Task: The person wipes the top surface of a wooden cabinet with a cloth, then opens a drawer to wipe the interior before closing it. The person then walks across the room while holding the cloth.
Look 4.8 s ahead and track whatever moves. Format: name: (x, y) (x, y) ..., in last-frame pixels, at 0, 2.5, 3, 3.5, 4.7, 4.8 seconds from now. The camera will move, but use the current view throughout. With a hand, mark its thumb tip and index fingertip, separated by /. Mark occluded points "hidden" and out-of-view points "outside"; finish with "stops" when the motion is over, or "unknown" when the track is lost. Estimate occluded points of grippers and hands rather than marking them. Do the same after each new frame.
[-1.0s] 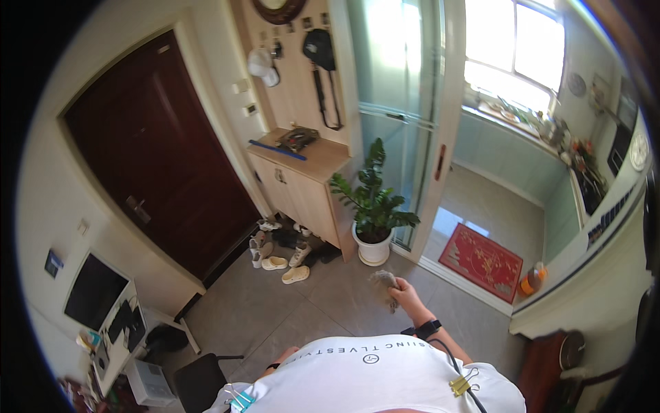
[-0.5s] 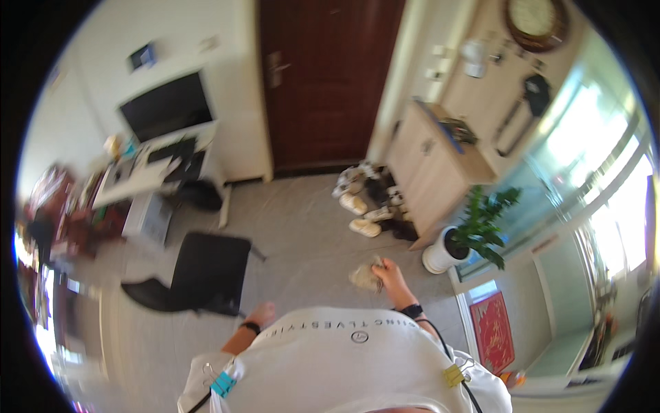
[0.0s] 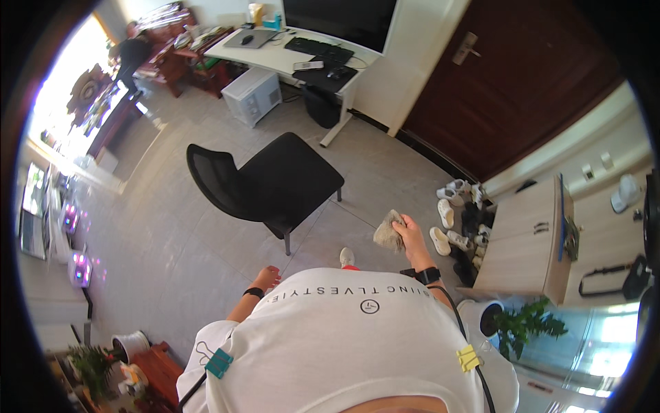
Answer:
grey-brown cleaning cloth: (388, 232) (168, 176) (185, 120) (209, 95) (277, 60) (277, 60)
right hand: (394, 221)/(391, 216) (156, 166)/(154, 166) (176, 105)/(176, 104) (203, 87)/(206, 83) (293, 73)/(301, 79) (304, 73)/(314, 83)

